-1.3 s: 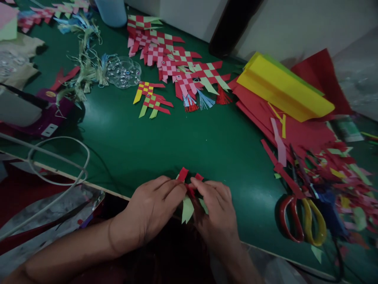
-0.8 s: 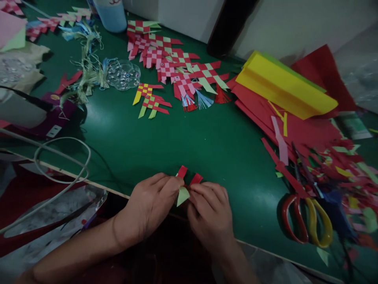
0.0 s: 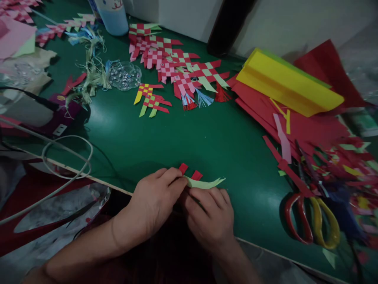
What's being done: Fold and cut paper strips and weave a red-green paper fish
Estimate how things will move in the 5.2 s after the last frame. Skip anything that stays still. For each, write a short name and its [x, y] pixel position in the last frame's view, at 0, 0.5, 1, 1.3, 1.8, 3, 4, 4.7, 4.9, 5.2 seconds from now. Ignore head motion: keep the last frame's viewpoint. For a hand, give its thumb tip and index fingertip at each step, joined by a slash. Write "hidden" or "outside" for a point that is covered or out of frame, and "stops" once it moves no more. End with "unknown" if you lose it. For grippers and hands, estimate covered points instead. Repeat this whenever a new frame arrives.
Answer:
left hand: [176, 183]/[187, 183] [172, 185]/[184, 184] [175, 194]/[183, 192] [177, 198]/[185, 193] [177, 196]/[185, 191] [176, 197]/[179, 198] [178, 193]/[182, 194] [182, 197]/[186, 186] [181, 197]/[188, 190] [179, 196]/[187, 194]
right hand: [188, 195]/[182, 195] [193, 190]/[190, 188] [193, 181]/[192, 183] [191, 176]/[191, 177] [193, 177]/[191, 176] [190, 176]/[192, 181] [191, 182]/[189, 181] [206, 193]/[200, 189] [208, 191]/[203, 188] [203, 182]/[200, 179]

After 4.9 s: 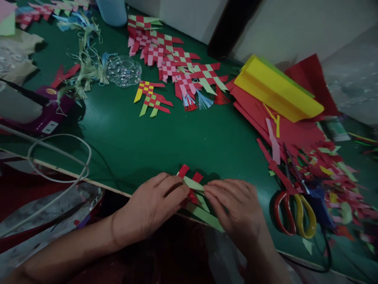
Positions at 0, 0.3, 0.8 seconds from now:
right hand: [209, 192]/[204, 189] [206, 184]/[202, 181] [199, 176]/[194, 175]

